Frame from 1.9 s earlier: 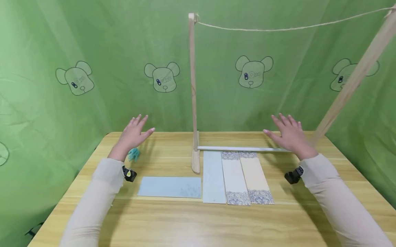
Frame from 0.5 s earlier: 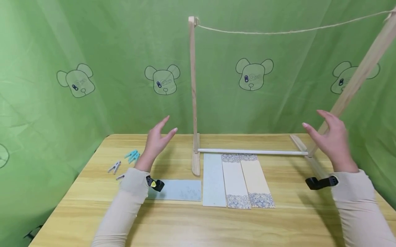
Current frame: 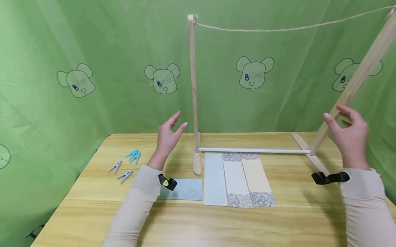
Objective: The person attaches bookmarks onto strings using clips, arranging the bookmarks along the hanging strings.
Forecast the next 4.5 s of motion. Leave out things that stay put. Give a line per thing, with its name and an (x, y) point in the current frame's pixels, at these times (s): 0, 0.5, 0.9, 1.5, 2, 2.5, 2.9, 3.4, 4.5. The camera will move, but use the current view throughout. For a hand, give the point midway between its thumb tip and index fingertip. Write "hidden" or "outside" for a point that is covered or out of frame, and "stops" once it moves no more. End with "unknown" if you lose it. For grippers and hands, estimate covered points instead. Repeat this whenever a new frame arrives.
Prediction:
wooden rack with string: (254, 150) (254, 150) (254, 151) (254, 150) (253, 151) (245, 150) (237, 150) (228, 149) (214, 149)
left hand: (193, 117) (201, 114) (205, 116) (206, 117) (205, 118) (196, 118) (188, 118) (178, 118) (164, 118)
right hand: (339, 111) (348, 110) (345, 112) (341, 117) (340, 117) (328, 118) (317, 117) (305, 116) (289, 116)

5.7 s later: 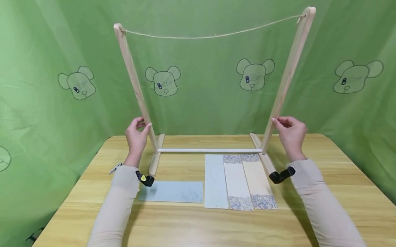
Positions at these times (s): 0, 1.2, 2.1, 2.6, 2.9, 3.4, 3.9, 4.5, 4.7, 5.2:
left hand: (159, 121) (147, 134) (130, 156) (123, 161) (123, 164) (125, 167) (128, 169) (127, 170) (127, 171) (124, 164)
right hand: (283, 119) (285, 134) (277, 161) (275, 170) (273, 176) (272, 182) (267, 184) (265, 182) (265, 182) (268, 179)

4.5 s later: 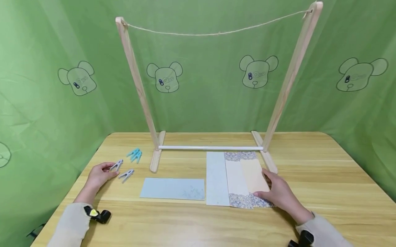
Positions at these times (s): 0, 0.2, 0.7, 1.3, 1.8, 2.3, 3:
cream bookmark with patterned ends: (254, 178) (254, 178) (254, 177) (256, 175) (252, 154) (251, 127) (248, 109)
gray clothespin: (117, 165) (117, 165) (114, 160) (119, 157) (127, 148) (144, 136) (171, 111)
left hand: (128, 168) (128, 168) (125, 162) (127, 154) (135, 145) (154, 133) (182, 106)
right hand: (267, 180) (267, 180) (270, 177) (274, 177) (272, 160) (269, 135) (267, 117)

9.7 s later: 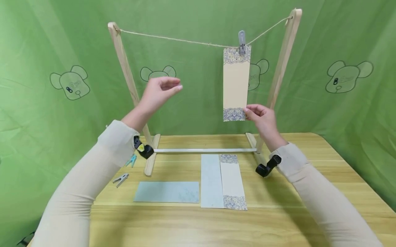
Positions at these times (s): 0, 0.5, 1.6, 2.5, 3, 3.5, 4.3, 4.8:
left hand: (191, 85) (169, 118) (130, 158) (124, 174) (126, 179) (128, 182) (130, 181) (129, 176)
right hand: (252, 109) (250, 128) (250, 172) (244, 175) (247, 175) (249, 178) (254, 176) (256, 176)

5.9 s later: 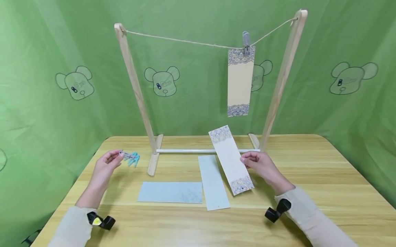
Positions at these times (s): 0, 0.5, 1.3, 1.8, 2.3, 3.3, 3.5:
white bookmark with patterned ends: (231, 160) (223, 148) (213, 128) (210, 120) (208, 106) (210, 94) (209, 93)
gray clothespin: (128, 156) (142, 144) (160, 125) (171, 106) (184, 80) (198, 41) (200, 32)
left hand: (134, 152) (150, 140) (169, 121) (181, 99) (193, 74) (206, 30) (207, 21)
right hand: (250, 158) (243, 147) (233, 131) (230, 123) (229, 111) (229, 100) (229, 98)

